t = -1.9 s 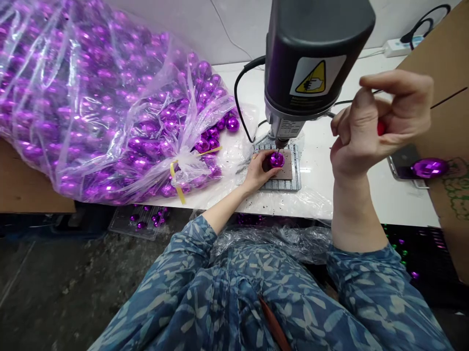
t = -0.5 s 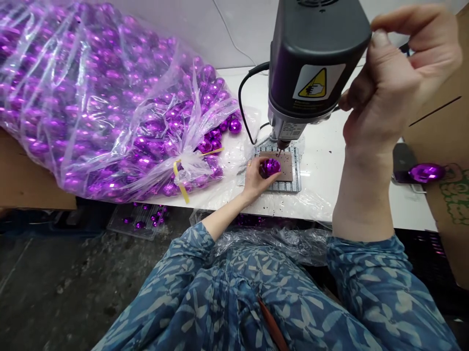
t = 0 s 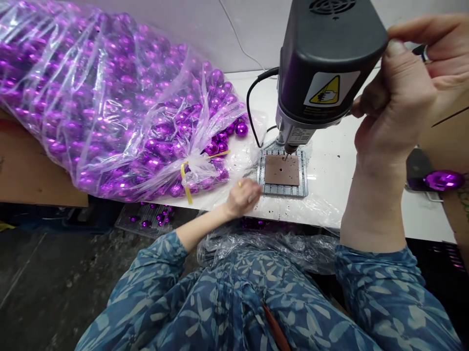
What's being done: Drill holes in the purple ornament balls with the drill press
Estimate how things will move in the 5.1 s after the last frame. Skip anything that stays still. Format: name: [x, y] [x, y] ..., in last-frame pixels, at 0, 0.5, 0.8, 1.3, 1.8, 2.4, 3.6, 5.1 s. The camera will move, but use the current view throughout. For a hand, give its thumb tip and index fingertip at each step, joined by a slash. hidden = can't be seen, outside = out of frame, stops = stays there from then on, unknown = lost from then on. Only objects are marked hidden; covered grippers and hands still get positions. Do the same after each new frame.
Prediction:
drill press feed lever with red grip: [388, 90] [389, 91] [388, 93] [387, 98] [389, 96] [389, 136] [391, 89] [393, 78]
purple ornament ball: [241, 129] [242, 130] [244, 139] [276, 164] [286, 166] [285, 165] [286, 166] hidden
left hand: [259, 193]/[260, 189] [247, 139]/[245, 129] [242, 134]/[240, 134] [276, 167]/[272, 156] [284, 175]/[281, 157] [285, 175]/[282, 157] [286, 175]/[282, 159] [243, 137]/[252, 144]
right hand: [378, 37]/[378, 41] [381, 34]/[381, 43] [380, 39]/[386, 42] [386, 40]/[376, 45] [377, 37]/[372, 51] [374, 100]/[364, 97] [381, 34]/[383, 33] [382, 15]/[380, 27]

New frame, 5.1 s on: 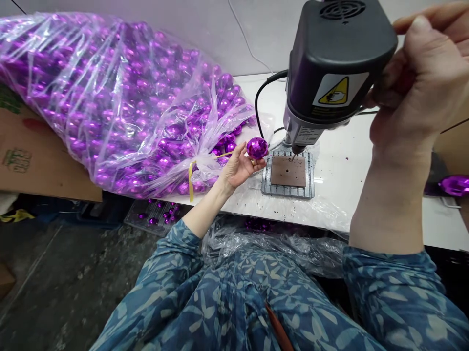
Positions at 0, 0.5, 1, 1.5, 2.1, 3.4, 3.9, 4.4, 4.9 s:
drill press feed lever with red grip: [403, 80] [403, 63] [403, 66] [402, 66] [397, 118] [370, 157] [402, 95] [400, 80] [400, 85]
purple ornament ball: [256, 148] [273, 162] [282, 161] [287, 165] [289, 167] [290, 167] [289, 167] [276, 229] hidden
left hand: [251, 138]/[258, 145] [272, 159]/[273, 160] [284, 161]/[280, 151] [290, 173]/[287, 156] [291, 176]/[289, 159] [291, 177]/[289, 160] [292, 176]/[288, 159] [277, 243]/[284, 233] [247, 152]/[243, 149]
right hand: [391, 19]/[389, 32] outside/[394, 49] outside/[394, 52] outside/[399, 54] [459, 56]/[394, 117] [362, 146]/[354, 165] [446, 19]/[398, 97] [441, 18]/[414, 77] [441, 14]/[401, 78]

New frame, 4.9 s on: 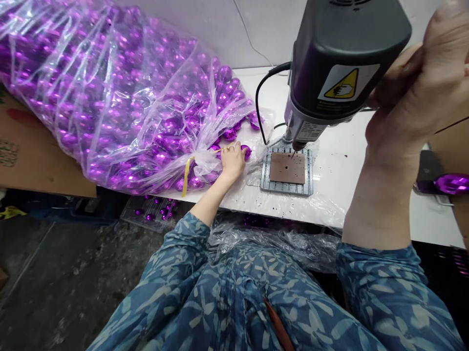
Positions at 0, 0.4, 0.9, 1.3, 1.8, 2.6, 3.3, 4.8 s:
drill press feed lever with red grip: [410, 78] [410, 75] [411, 80] [410, 81] [409, 82] [400, 118] [377, 149] [410, 78]
purple ornament ball: [245, 151] [254, 146] [279, 157] [286, 159] [289, 161] [289, 164] [290, 163] [265, 226]
left hand: [246, 148]/[242, 144] [252, 140]/[250, 137] [281, 158]/[275, 149] [286, 166]/[282, 151] [294, 171]/[288, 154] [294, 174]/[288, 156] [295, 174]/[288, 157] [271, 246]/[273, 234]
right hand: outside/[411, 70] outside/[414, 71] outside/[423, 70] outside/[420, 67] outside/[419, 68] [458, 69]/[387, 125] [382, 133]/[369, 156] outside/[416, 80]

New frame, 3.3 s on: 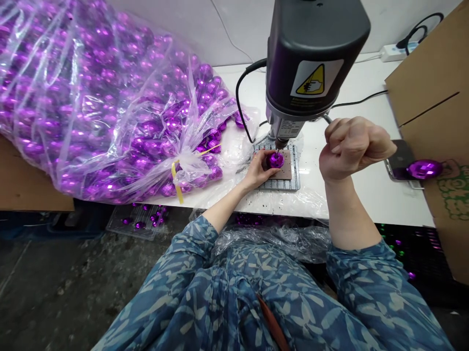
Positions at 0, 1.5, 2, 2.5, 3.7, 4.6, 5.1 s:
drill press feed lever with red grip: [352, 141] [374, 72] [376, 64] [376, 67] [377, 53] [376, 94] [355, 133]
purple ornament ball: [276, 160] [255, 225] hidden hidden hidden hidden hidden
purple ornament ball: [240, 119] [240, 119] [238, 119] [226, 126] [271, 155] [276, 160] [276, 159]
left hand: [282, 170]/[275, 153] [264, 243]/[265, 231] [242, 127]/[238, 118] [235, 120]/[228, 118] [272, 157]/[267, 148] [280, 168]/[274, 153] [280, 168]/[274, 153]
right hand: [354, 126]/[346, 148] outside/[381, 74] outside/[378, 78] outside/[375, 77] outside/[373, 46] [450, 21]/[378, 94] [364, 111]/[344, 144]

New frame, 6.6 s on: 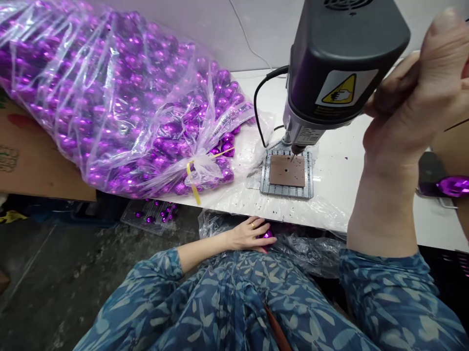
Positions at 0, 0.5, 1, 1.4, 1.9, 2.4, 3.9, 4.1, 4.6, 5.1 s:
drill press feed lever with red grip: [407, 88] [407, 90] [414, 61] [413, 61] [410, 63] [408, 64] [389, 137] [384, 141] [371, 156] [367, 161]
purple ornament ball: [228, 140] [228, 141] [256, 156] [271, 165] [281, 160] [289, 162] [291, 167] stops
left hand: [269, 257]/[274, 247] [234, 152]/[236, 143] [250, 142]/[257, 149] [268, 158]/[268, 156] [280, 159]/[276, 151] [288, 166]/[282, 155] [288, 176]/[288, 159] stops
right hand: [451, 16]/[401, 84] [450, 20]/[402, 82] outside/[418, 51] outside/[417, 47] outside/[420, 54] outside/[420, 54] [406, 111]/[385, 146] [393, 124]/[376, 152] [378, 141]/[360, 159] [373, 148]/[358, 164]

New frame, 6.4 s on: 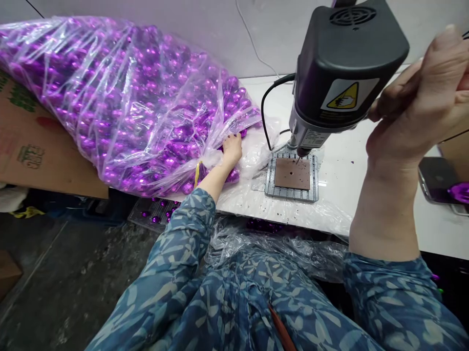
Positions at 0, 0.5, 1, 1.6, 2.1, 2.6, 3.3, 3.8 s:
drill press feed lever with red grip: [410, 90] [409, 92] [407, 97] [408, 94] [404, 111] [391, 141] [376, 159] [384, 153]
purple ornament ball: [233, 137] [274, 168] [288, 164] [296, 170] stops
left hand: [238, 148]/[239, 137] [274, 174]/[268, 158] [288, 168]/[284, 157] [295, 181]/[292, 165] [299, 177]/[293, 165] stops
right hand: [456, 32]/[410, 90] [458, 33]/[419, 91] [457, 38]/[418, 91] [453, 43]/[422, 90] [446, 64]/[409, 111] [409, 121]/[390, 156] [380, 148]/[370, 165] [397, 131]/[372, 158]

